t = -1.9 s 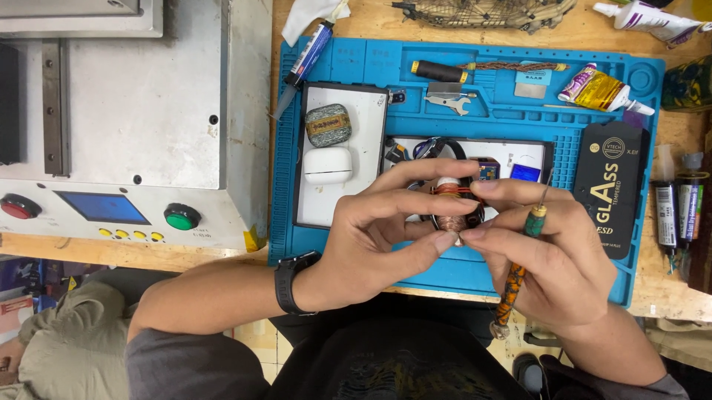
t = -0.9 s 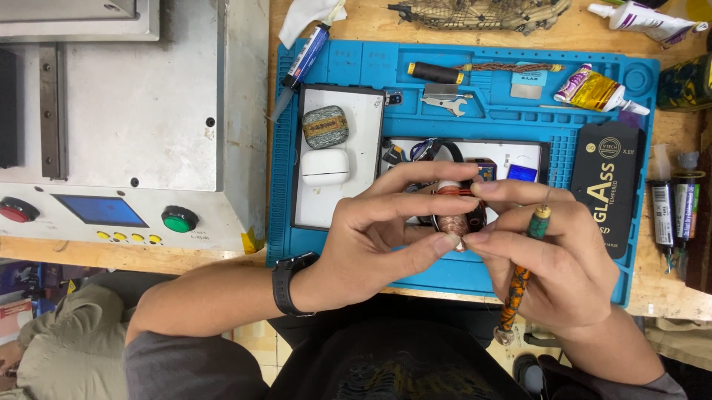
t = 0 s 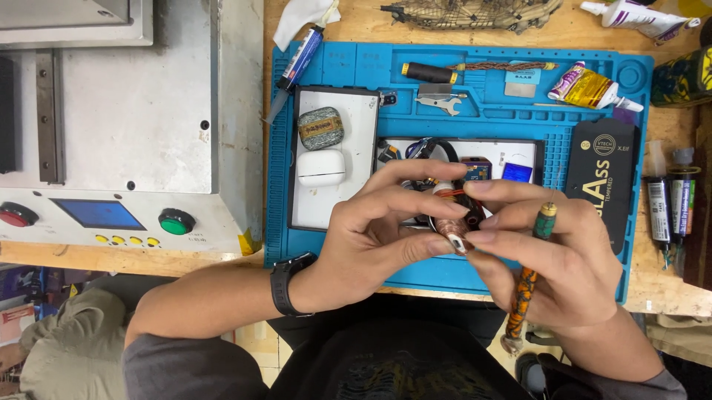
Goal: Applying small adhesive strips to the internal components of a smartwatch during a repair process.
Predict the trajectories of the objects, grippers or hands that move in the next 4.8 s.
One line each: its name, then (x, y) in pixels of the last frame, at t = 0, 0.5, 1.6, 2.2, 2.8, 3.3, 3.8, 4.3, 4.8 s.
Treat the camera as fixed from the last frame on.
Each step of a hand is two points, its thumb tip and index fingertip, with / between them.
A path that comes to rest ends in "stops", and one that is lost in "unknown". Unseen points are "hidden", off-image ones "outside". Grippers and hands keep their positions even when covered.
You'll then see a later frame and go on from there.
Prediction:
black smartwatch rubber-banded to a copper-patterned case: (454, 213) (455, 210) (452, 208) (453, 210) (452, 212) (452, 213) (449, 212) (449, 199) (449, 198)
craft knife with orange and green handle: (528, 278) (521, 265) (516, 273) (521, 275) (521, 278) (518, 278) (526, 279) (525, 256) (523, 250)
left hand: (445, 243)/(454, 213) (434, 232)/(438, 182) (446, 245)/(453, 174) (449, 251)/(451, 179) (447, 248)/(458, 184) (447, 249)/(457, 183) (447, 248)/(448, 182) (449, 236)/(441, 168) (445, 234)/(439, 170)
right hand: (470, 254)/(479, 231) (455, 239)/(475, 211) (457, 243)/(470, 219) (460, 246)/(473, 225) (455, 246)/(472, 231) (452, 245)/(469, 234) (469, 270)/(472, 232) (463, 232)/(469, 218) (464, 226)/(465, 212)

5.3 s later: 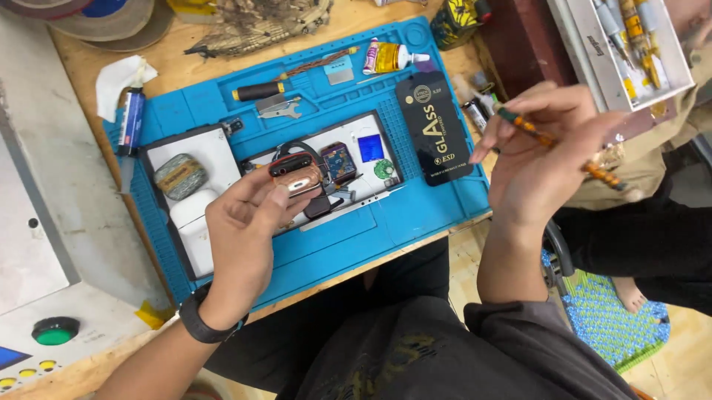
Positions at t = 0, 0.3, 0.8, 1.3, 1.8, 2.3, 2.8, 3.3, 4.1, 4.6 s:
black smartwatch rubber-banded to a copper-patterned case: (296, 176) (300, 176) (305, 179) (323, 184) (322, 206) (320, 206) (318, 206) (317, 202) (313, 198) (306, 197)
craft knife with orange and green handle: (562, 150) (518, 183) (472, 168) (483, 172) (429, 302) (409, 300) (408, 299) (405, 293) (397, 295) (392, 294)
left hand: (284, 188)/(284, 172) (288, 188)/(291, 171) (292, 192)/(297, 169) (308, 207)/(307, 175) (311, 239)/(309, 194) (312, 246)/(305, 195) (311, 247)/(304, 195) (311, 240)/(304, 193) (311, 236)/(297, 179) (304, 229)/(293, 175)
right hand: (611, 117)/(515, 113) (474, 142)/(466, 151) (433, 148)/(433, 139) (448, 150)/(449, 133) (391, 303)/(387, 266) (362, 282)/(362, 256) (358, 276)/(360, 255) (353, 270)/(355, 249) (344, 269)/(342, 251) (340, 267)/(337, 246)

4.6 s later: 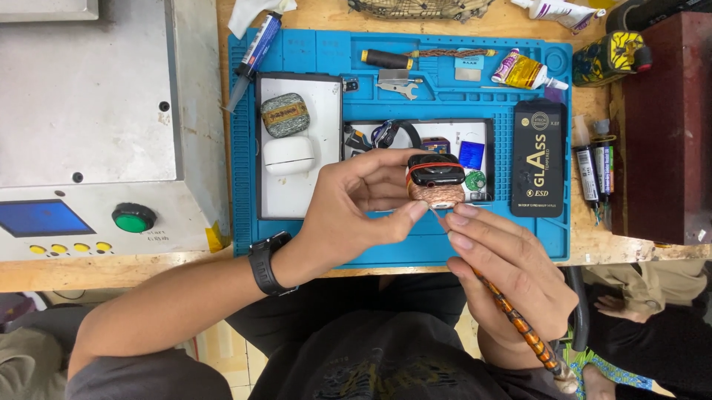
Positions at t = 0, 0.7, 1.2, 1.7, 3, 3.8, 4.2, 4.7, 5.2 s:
black smartwatch rubber-banded to a copper-patterned case: (436, 181) (439, 200) (435, 194) (426, 182) (423, 184) (422, 182) stops
craft knife with orange and green handle: (507, 309) (520, 259) (513, 244) (483, 296) (458, 293) (459, 291) (468, 286) (606, 220) (583, 205)
left hand: (425, 212)/(428, 154) (429, 230)/(436, 177) (425, 221)/(430, 171) (417, 216)/(413, 159) (417, 224)/(411, 160) (416, 220)/(412, 161) (417, 216)/(414, 159) (409, 189)/(405, 163) (409, 194)/(407, 163)
right hand: (449, 262)/(458, 241) (453, 225)/(473, 206) (442, 214)/(461, 190) (502, 331)/(483, 267) (436, 267)/(447, 252) (438, 265)/(450, 247) (450, 267)/(458, 245) (565, 182)/(557, 177) (546, 176)/(547, 168)

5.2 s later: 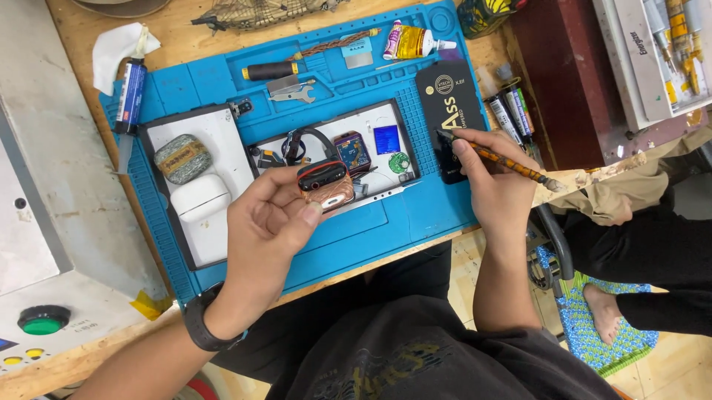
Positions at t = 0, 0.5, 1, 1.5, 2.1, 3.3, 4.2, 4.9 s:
black smartwatch rubber-banded to a copper-patterned case: (326, 186) (326, 195) (314, 200) (311, 200) (321, 206) (338, 222) (336, 222) (331, 215)
craft knife with orange and green handle: (498, 159) (523, 218) (412, 294) (411, 293) (436, 254) (418, 268) (412, 273) (403, 268)
left hand: (317, 207)/(310, 174) (327, 222)/(318, 185) (323, 227)/(312, 187) (322, 229)/(310, 188) (326, 236)/(317, 187) (340, 260)/(334, 193) (334, 260)/(331, 198) (334, 249)/(328, 195)
right hand: (457, 141)/(457, 132) (484, 173)/(474, 169) (369, 275)/(365, 246) (368, 264)/(365, 243) (421, 226)/(408, 197) (369, 253)/(370, 233) (363, 248)/(366, 249) (364, 237)/(365, 230)

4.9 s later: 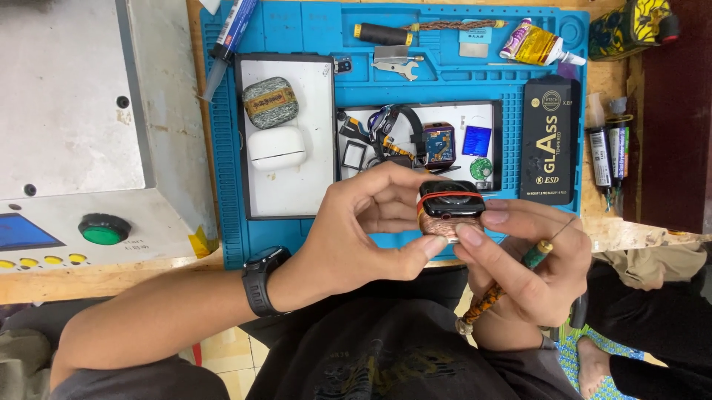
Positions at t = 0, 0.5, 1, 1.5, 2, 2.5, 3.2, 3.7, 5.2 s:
black smartwatch rubber-banded to a copper-patterned case: (451, 209) (445, 208) (436, 150) (419, 120) (422, 121) (396, 145) (362, 182) stops
craft knife with orange and green handle: (504, 286) (494, 289) (575, 228) (534, 164) (539, 167) (502, 192) (469, 220) (403, 116) (348, 61)
left hand: (443, 246)/(444, 186) (433, 248)/(445, 184) (434, 197)/(433, 135) (437, 176)/(446, 100) (337, 140)/(371, 78) (453, 120)/(473, 113) (352, 92)/(367, 57) (434, 134)/(437, 87) (358, 77)/(360, 16)
right hand: (463, 240)/(469, 233) (449, 234)/(460, 237) (567, 170)/(518, 137) (476, 141)/(447, 104) (476, 157)/(458, 127) (435, 191)/(426, 154) (411, 191)/(399, 155) (417, 99)/(391, 57) (427, 54)/(431, 25)

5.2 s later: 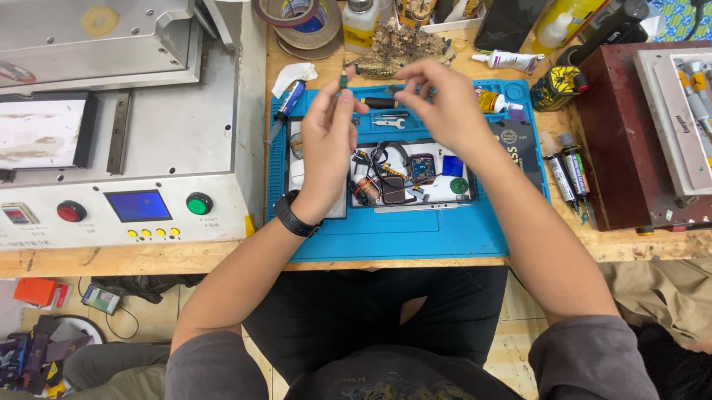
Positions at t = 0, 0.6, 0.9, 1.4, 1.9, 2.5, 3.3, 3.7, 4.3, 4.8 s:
craft knife with orange and green handle: (344, 89) (381, 105) (379, 123) (370, 120) hidden hidden hidden hidden hidden hidden
small grey metal blade: hidden (409, 88) (398, 97) (389, 107) stops
left hand: (347, 93)/(351, 70) (385, 112)/(390, 80) (399, 118)/(391, 85) (387, 117)/(385, 112) (390, 116)/(385, 110) (387, 115)/(379, 109) (389, 108)/(375, 122) (390, 109)/(374, 123) (392, 108)/(385, 116) (392, 110)/(384, 110)
right hand: (398, 95)/(398, 79) (415, 85)/(405, 57) (406, 93)/(399, 75) (404, 99)/(395, 87) (408, 99)/(396, 91) (417, 100)/(401, 78) (422, 88)/(404, 78) (421, 89)/(404, 77) (418, 87)/(400, 79) (412, 91)/(394, 85)

